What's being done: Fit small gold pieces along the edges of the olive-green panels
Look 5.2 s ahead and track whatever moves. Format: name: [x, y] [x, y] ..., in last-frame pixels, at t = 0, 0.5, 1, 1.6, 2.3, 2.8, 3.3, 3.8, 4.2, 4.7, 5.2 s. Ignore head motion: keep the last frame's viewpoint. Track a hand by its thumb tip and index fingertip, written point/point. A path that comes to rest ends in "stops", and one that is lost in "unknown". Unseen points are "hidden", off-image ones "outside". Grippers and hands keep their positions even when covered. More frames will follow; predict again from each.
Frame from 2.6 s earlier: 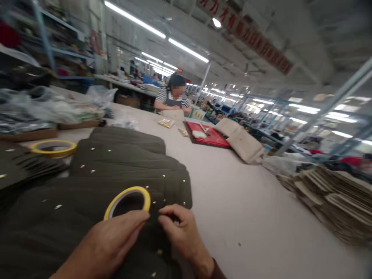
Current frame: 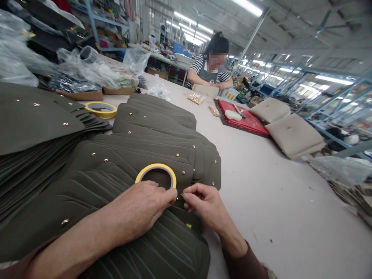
left hand: [165, 201]/[166, 209] [165, 202]/[167, 208] [166, 200]/[168, 207] [168, 189]/[176, 189] [171, 199]/[183, 190] [172, 195]/[175, 200] [167, 195]/[172, 198] [166, 197]/[170, 200] [167, 196]/[169, 201] [170, 191]/[184, 180] [173, 196]/[184, 189]
right hand: [184, 193]/[183, 196] [180, 198]/[177, 204] [184, 201]/[180, 205] [176, 201]/[184, 221] [183, 197]/[177, 201] [183, 194]/[181, 198] [188, 185]/[188, 189] [189, 182]/[195, 176] [187, 184]/[185, 185] [186, 192]/[182, 191] [184, 196]/[177, 200]

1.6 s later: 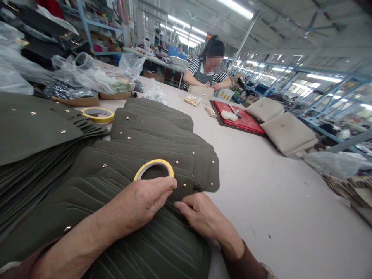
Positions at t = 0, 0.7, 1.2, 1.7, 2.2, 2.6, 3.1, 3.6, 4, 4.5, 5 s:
yellow tape roll: [154, 175] [159, 182] [155, 180] [157, 178] [155, 179] [154, 179] [156, 179] [159, 180] [154, 178] [151, 170] [147, 172]
left hand: [168, 191]/[176, 191] [171, 201]/[183, 191] [172, 196]/[175, 201] [167, 197]/[172, 199] [166, 199]/[170, 201] [167, 198]/[170, 202] [170, 193]/[183, 181] [172, 198]/[183, 190] [168, 195]/[171, 203] [162, 187]/[166, 190] [160, 186]/[165, 190]
right hand: [176, 202]/[184, 222] [182, 198]/[177, 202] [183, 195]/[181, 199] [187, 186]/[188, 189] [188, 183]/[194, 177] [186, 185]/[184, 186] [186, 193]/[181, 192] [183, 197]/[177, 201] [180, 193]/[179, 195] [182, 180]/[178, 184] [183, 182]/[182, 183]

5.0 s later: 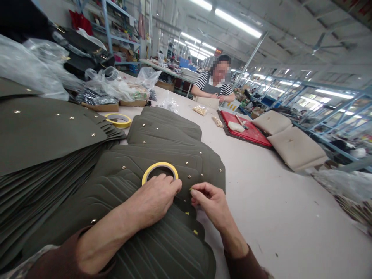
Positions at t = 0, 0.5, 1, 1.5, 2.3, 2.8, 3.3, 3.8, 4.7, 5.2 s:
yellow tape roll: [160, 177] [159, 179] [159, 178] [159, 179] [164, 170] [168, 179] [167, 179] [164, 175] [164, 176] [161, 173]
left hand: [171, 191]/[175, 195] [171, 193]/[174, 199] [169, 195]/[174, 200] [170, 195]/[173, 200] [174, 188]/[182, 188] [177, 194]/[188, 177] [178, 196]/[183, 197] [177, 192]/[180, 197] [173, 193]/[176, 198] [175, 189]/[176, 194]
right hand: [192, 189]/[192, 190] [192, 182]/[190, 182] [188, 191]/[186, 194] [189, 190]/[193, 186] [183, 194]/[189, 207] [190, 196]/[185, 188] [192, 198]/[187, 202] [192, 183]/[192, 186] [198, 182]/[199, 180] [190, 185]/[186, 183]

